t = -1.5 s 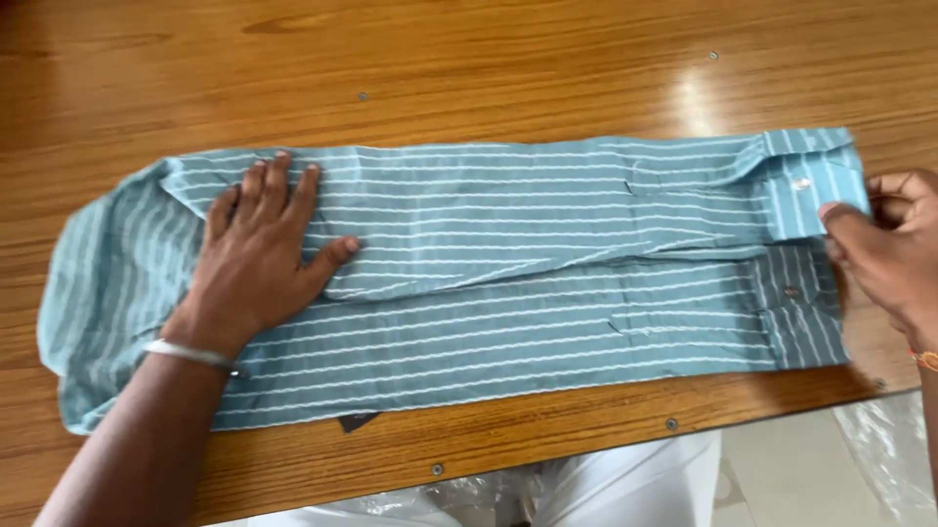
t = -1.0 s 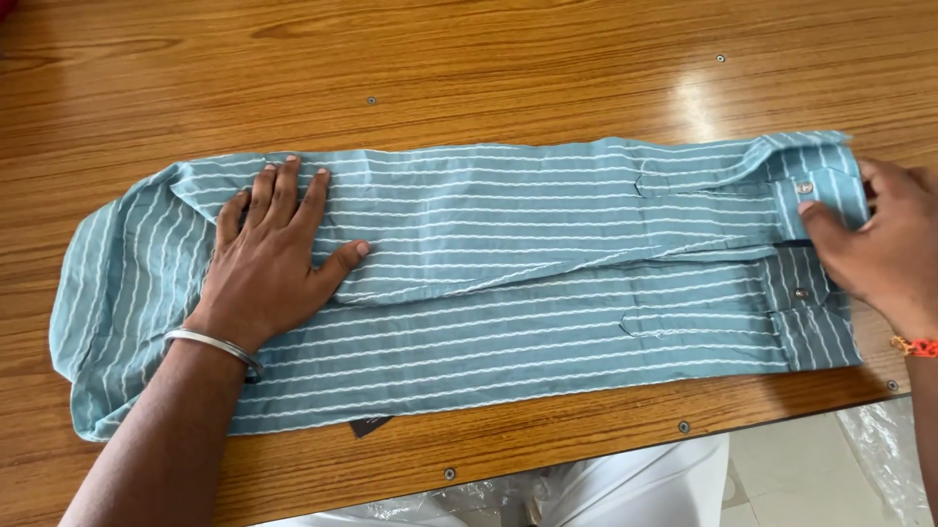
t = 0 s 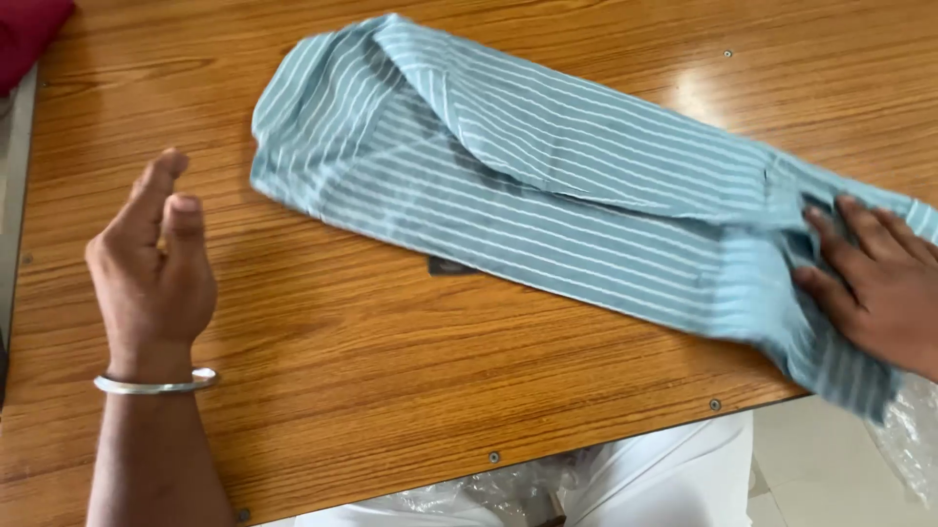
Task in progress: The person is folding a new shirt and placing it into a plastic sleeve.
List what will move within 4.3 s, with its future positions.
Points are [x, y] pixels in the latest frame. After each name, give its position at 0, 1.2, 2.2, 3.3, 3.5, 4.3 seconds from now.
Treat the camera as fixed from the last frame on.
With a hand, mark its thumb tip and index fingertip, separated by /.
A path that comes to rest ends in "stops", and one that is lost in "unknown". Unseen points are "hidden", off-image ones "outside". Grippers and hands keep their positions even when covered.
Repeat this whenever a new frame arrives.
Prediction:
teal shirt with white stripes: [572, 208] [454, 189] [452, 220] stops
left hand: [181, 183]/[164, 154] [238, 168]/[251, 166] [286, 211]/[272, 176] [291, 224]/[287, 198] [295, 229]/[291, 206] [307, 238]/[304, 215]
right hand: [810, 268]/[825, 208] [409, 218]/[410, 160] [612, 82]/[604, 74] [563, 135]/[570, 111] stops

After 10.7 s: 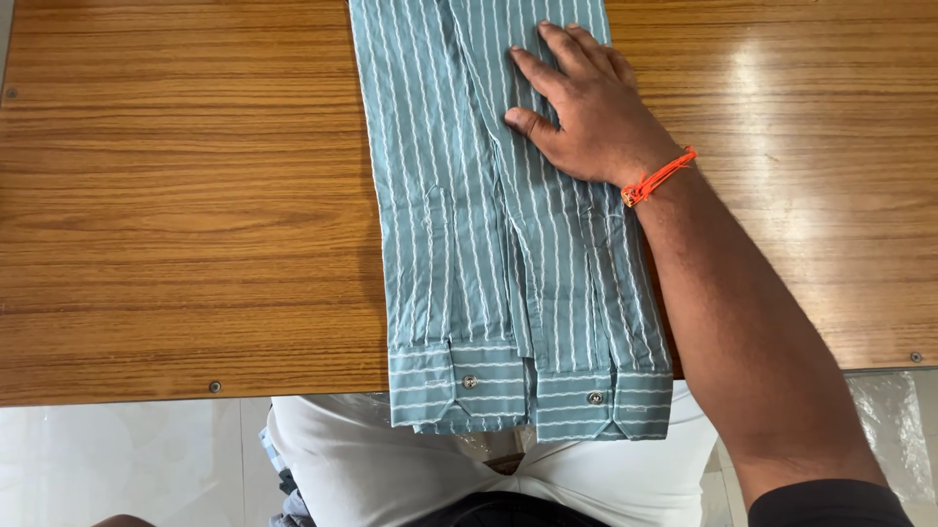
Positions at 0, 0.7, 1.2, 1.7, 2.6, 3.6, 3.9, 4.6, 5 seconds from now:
teal shirt with white stripes: [498, 168] [498, 168] [498, 168] [498, 168] [483, 176] [496, 231] [497, 246] [494, 178] [496, 187]
right hand: [509, 119]/[516, 55] [504, 121]/[511, 56] [499, 124]/[505, 60] [534, 106]/[539, 39] [653, 393]/[663, 343] outside/[684, 521] [725, 519]/[713, 515] [604, 176]/[611, 153] [611, 439]/[612, 347]

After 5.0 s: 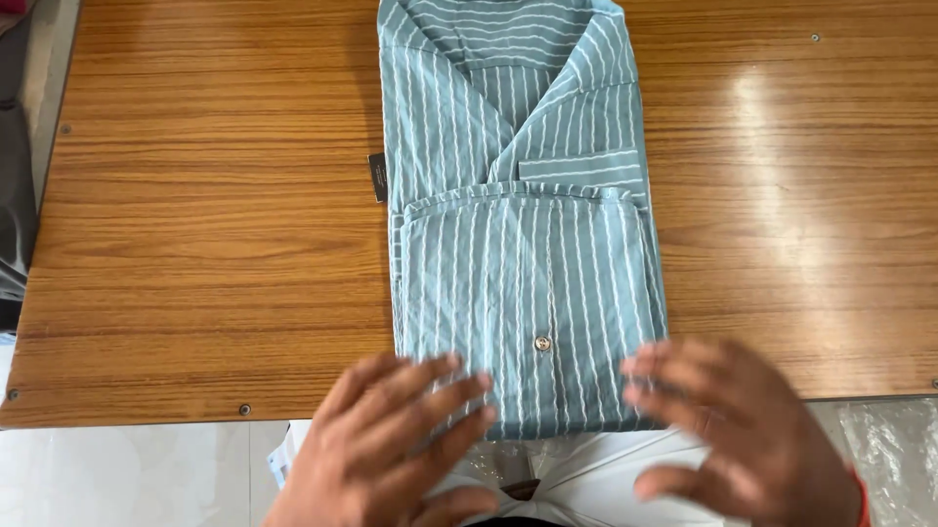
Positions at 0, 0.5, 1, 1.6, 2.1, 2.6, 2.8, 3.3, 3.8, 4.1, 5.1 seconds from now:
teal shirt with white stripes: [520, 222] [524, 239] [547, 335] [554, 298] [553, 305] [550, 303] [545, 229] [509, 296] [536, 253] [556, 263] [525, 286]
left hand: [493, 479]/[484, 402] [427, 465]/[437, 442] [439, 420]/[422, 369] [449, 202]/[430, 183] [458, 215]/[423, 191] [450, 200]/[441, 157] [427, 162]/[423, 93] [470, 431]/[493, 423] [623, 431]/[632, 353] [595, 180]/[602, 69] [501, 251]/[470, 172]
right hand: [638, 475]/[637, 382] [669, 442]/[662, 427] [860, 310]/[832, 258] [607, 175]/[613, 162] [618, 186]/[622, 188] [637, 186]/[623, 188] [685, 133]/[685, 125] [737, 330]/[735, 283] [776, 292]/[773, 270] [761, 289]/[758, 272] [519, 391]/[554, 305]

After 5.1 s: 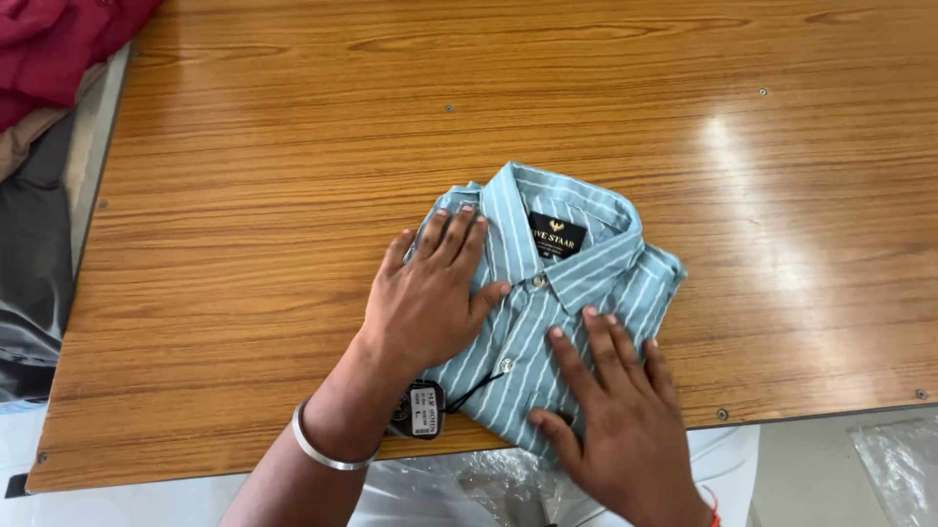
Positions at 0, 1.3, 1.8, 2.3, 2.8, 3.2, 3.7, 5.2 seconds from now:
teal shirt with white stripes: [531, 315] [534, 277] [547, 279] [546, 278] [548, 279] [550, 285] [551, 288] [552, 293]
left hand: [507, 281]/[475, 212] [463, 203]/[443, 170] [451, 239]/[444, 186] [462, 208]/[454, 168] [463, 214]/[456, 164] [466, 217]/[453, 167] [471, 215]/[456, 192] [449, 215]/[448, 196]
right hand: [533, 413]/[559, 330] [610, 192]/[614, 173] [619, 177]/[621, 169] [633, 180]/[634, 174] [616, 183]/[617, 158] [612, 188]/[614, 171] stops

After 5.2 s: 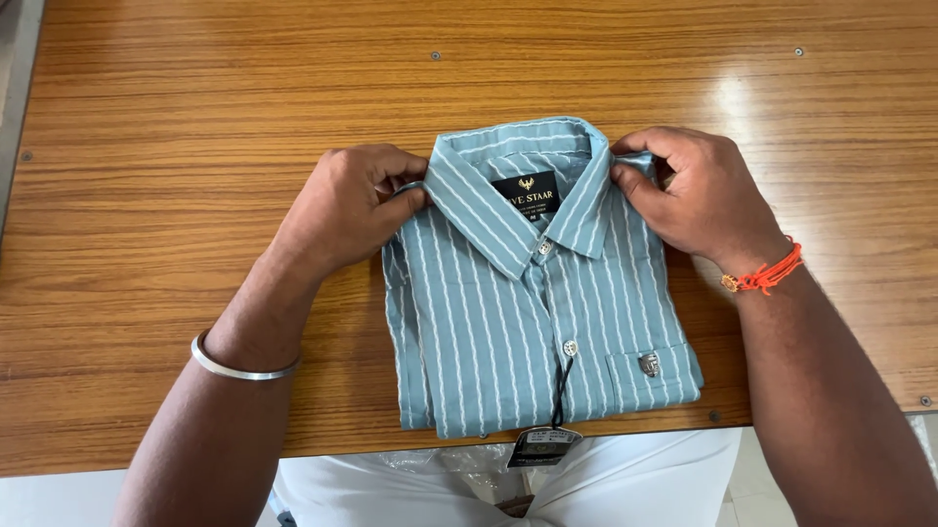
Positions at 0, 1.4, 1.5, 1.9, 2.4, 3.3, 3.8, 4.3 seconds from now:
right hand: [617, 170]/[617, 152] [614, 172]/[616, 155] [617, 176]/[616, 156] [614, 185]/[614, 155] [642, 168]/[617, 156] [642, 170]/[620, 155] stops

